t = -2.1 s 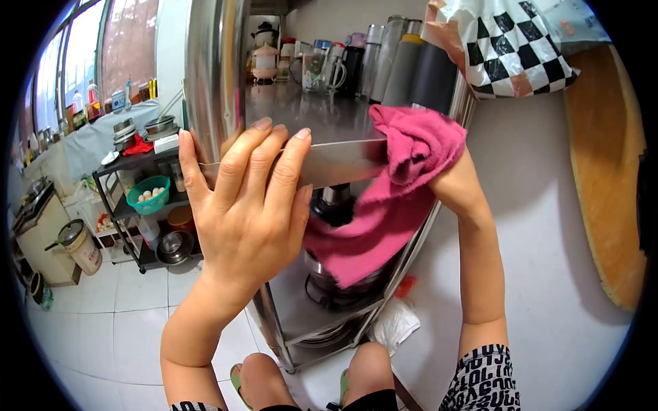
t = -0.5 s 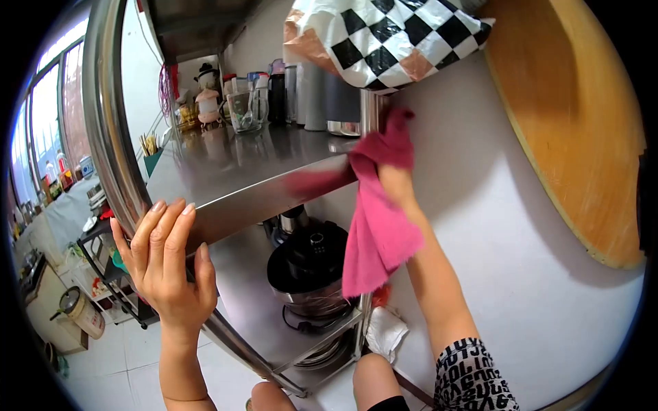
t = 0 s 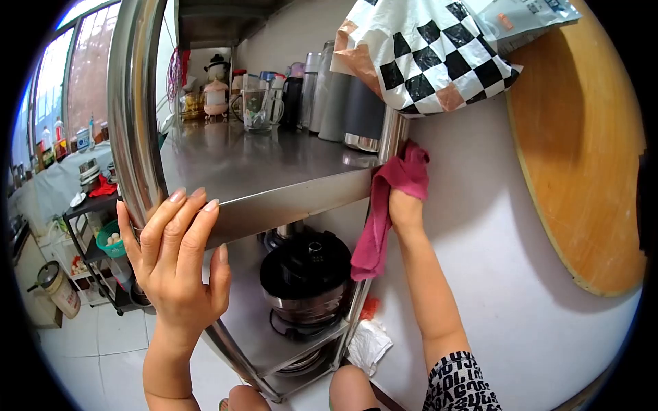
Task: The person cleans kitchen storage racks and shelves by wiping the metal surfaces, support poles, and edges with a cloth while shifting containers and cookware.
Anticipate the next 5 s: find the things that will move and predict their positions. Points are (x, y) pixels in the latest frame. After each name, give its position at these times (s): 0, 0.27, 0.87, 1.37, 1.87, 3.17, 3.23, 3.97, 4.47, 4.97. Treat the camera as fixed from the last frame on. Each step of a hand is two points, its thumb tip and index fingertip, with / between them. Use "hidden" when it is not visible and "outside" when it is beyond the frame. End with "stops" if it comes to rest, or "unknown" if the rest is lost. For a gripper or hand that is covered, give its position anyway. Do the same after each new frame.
pink cleaning cloth: (391, 190) (391, 192) (391, 198) (389, 184) (378, 217) (297, 355) (278, 362) (237, 373) (208, 323) (234, 331)
left hand: (205, 247)/(208, 207) (212, 245)/(209, 208) (204, 247)/(207, 207) (212, 245)/(212, 208) (205, 240)/(210, 202) (226, 406)/(220, 396) (237, 406)/(231, 396) (216, 386)/(201, 374) (208, 341)/(189, 308) (238, 337)/(184, 319)
right hand: (390, 168)/(391, 159) (394, 168)/(398, 159) (391, 174)/(400, 152) (391, 155)/(392, 154) (380, 205)/(383, 190) (277, 366)/(279, 349) (267, 372)/(269, 357) (211, 362)/(219, 342) (190, 336)/(195, 314) (214, 339)/(217, 322)

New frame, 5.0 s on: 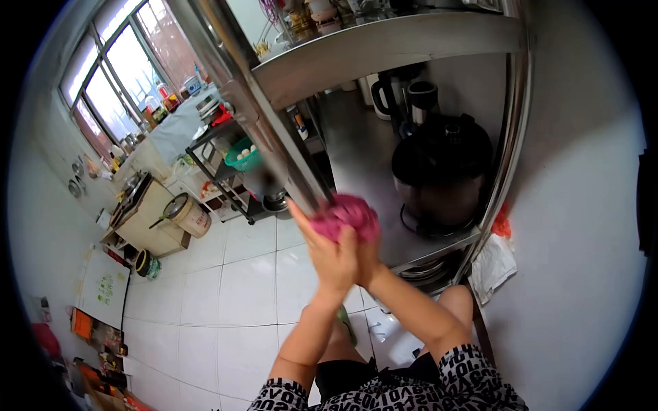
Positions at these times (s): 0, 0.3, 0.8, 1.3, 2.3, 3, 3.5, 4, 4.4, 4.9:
pink cleaning cloth: (347, 217) (341, 204) (316, 161) (346, 199) (356, 220) (366, 241) (350, 220) (348, 200) (366, 243) (340, 201)
left hand: (348, 220)/(290, 201) (300, 205)/(267, 170) (290, 158)/(214, 141) (331, 182)/(263, 176) (331, 201)/(268, 193) (358, 217)/(296, 206) (325, 241)/(304, 214) (322, 237)/(321, 210) (324, 240)/(326, 218) (324, 236)/(323, 214)
right hand: (322, 225)/(328, 205) (318, 207)/(331, 181) (301, 177)/(293, 160) (333, 202)/(324, 191) (339, 225)/(338, 212) (351, 241)/(353, 232) (329, 248)/(326, 224) (322, 223)/(323, 200) (363, 276)/(347, 249) (318, 219)/(314, 192)

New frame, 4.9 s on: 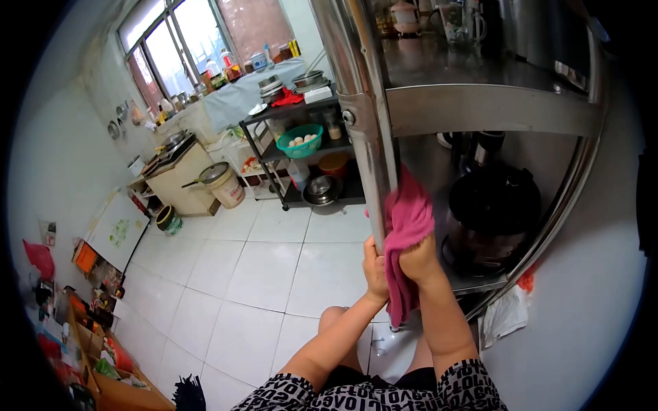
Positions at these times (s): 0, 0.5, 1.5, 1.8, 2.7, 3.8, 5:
pink cleaning cloth: (407, 226) (410, 235) (411, 253) (411, 236) (410, 212) (408, 231) (400, 281)
left hand: (380, 253)/(380, 230) (381, 258)/(381, 236) (381, 250)/(379, 234) (371, 251)/(377, 238) (384, 254)/(382, 235) (385, 256)/(382, 234) (394, 266)/(398, 264)
right hand: (382, 238)/(385, 211) (392, 245)/(393, 202) (392, 254)/(400, 224) (395, 233)/(397, 209) (382, 211)/(395, 191) (382, 238)/(394, 211) (381, 268)/(388, 254)

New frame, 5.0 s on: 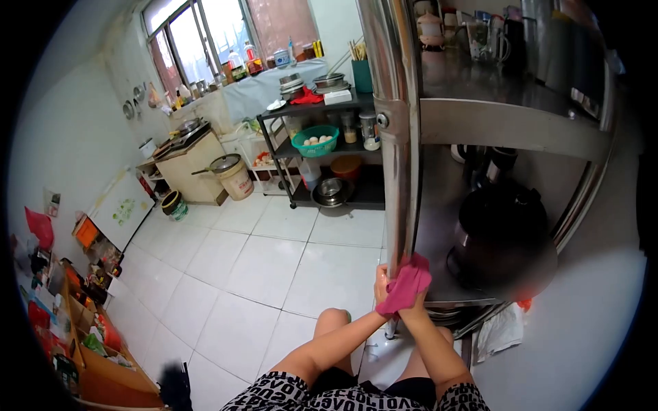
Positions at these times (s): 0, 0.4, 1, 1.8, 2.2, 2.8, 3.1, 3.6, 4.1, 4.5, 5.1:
pink cleaning cloth: (406, 286) (412, 223) (409, 213) (395, 267) (406, 251) (505, 275) (582, 200) (520, 286) (552, 236) (511, 292) (395, 336)
left hand: (399, 272)/(402, 270) (398, 271)/(399, 269) (397, 276)/(398, 268) (409, 286)/(398, 275) (405, 277)/(377, 253) (417, 326)/(422, 316) (435, 333)/(439, 321) (417, 351)/(422, 339) (428, 341)/(434, 331) (408, 351)/(412, 343) (371, 346)/(375, 341)
right hand: (389, 270)/(397, 258) (387, 215)/(403, 199) (380, 210)/(397, 189) (382, 250)/(406, 238) (394, 231)/(395, 214) (509, 255)/(526, 241) (566, 189)/(579, 185) (524, 272)/(533, 269) (571, 209)/(575, 205) (515, 276)/(523, 275) (398, 338)/(399, 334)

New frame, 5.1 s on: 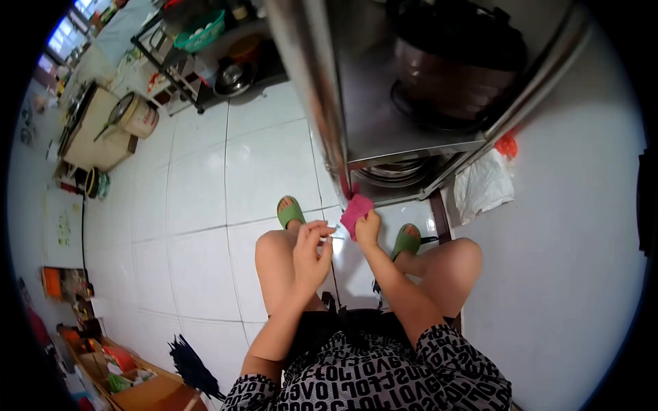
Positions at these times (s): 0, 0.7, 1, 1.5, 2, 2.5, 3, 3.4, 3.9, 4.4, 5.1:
pink cleaning cloth: (356, 213) (355, 185) (350, 189) (338, 200) (242, 148) (323, 63) (321, 66) (331, 74) (305, 125) (341, 108) (331, 87)
left hand: (329, 238)/(331, 230) (312, 188)/(312, 181) (315, 176)/(313, 168) (308, 176)/(313, 172) (262, 188)/(268, 184) (254, 160)/(259, 158) (222, 141)/(228, 141) (229, 110)/(236, 110) (274, 101)/(280, 103) (270, 124)/(280, 126) (294, 95)/(300, 94)
right hand: (359, 214)/(359, 209) (363, 188)/(356, 189) (354, 193)/(350, 196) (356, 190)/(355, 181) (248, 143)/(256, 130) (314, 80)/(323, 72) (314, 81)/(322, 76) (320, 91)/(327, 88) (312, 121)/(313, 125) (322, 118)/(335, 111) (320, 101)/(320, 91)

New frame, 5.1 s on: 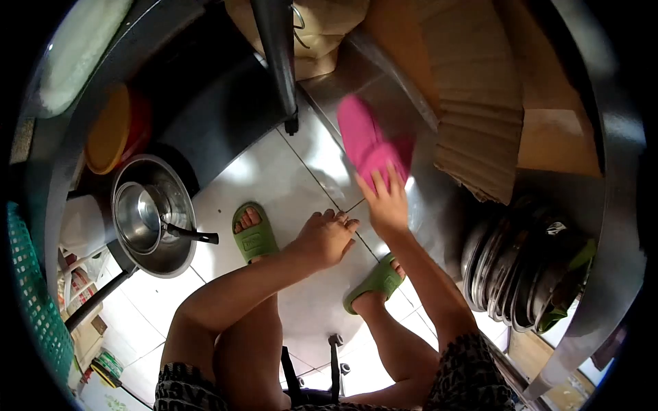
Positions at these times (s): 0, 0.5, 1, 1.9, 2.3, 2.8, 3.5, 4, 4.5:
pink cleaning cloth: (372, 147) (348, 103) (434, 233) (454, 296) (430, 216) (449, 317) (499, 367) (484, 378) (591, 365)
left hand: (347, 244)/(350, 227) (339, 212)/(345, 201) (365, 246)/(369, 237) (429, 279)/(430, 269) (412, 234)/(413, 227) (416, 271)/(415, 263) (408, 372)/(414, 360) (450, 382)/(459, 372) outside
right hand: (366, 190)/(356, 168) (335, 128)/(321, 106) (418, 258)/(425, 239) (454, 282)/(467, 286) (406, 249)/(412, 226) (449, 319)/(454, 314) (503, 359)/(502, 367) (484, 377)/(491, 373) unknown

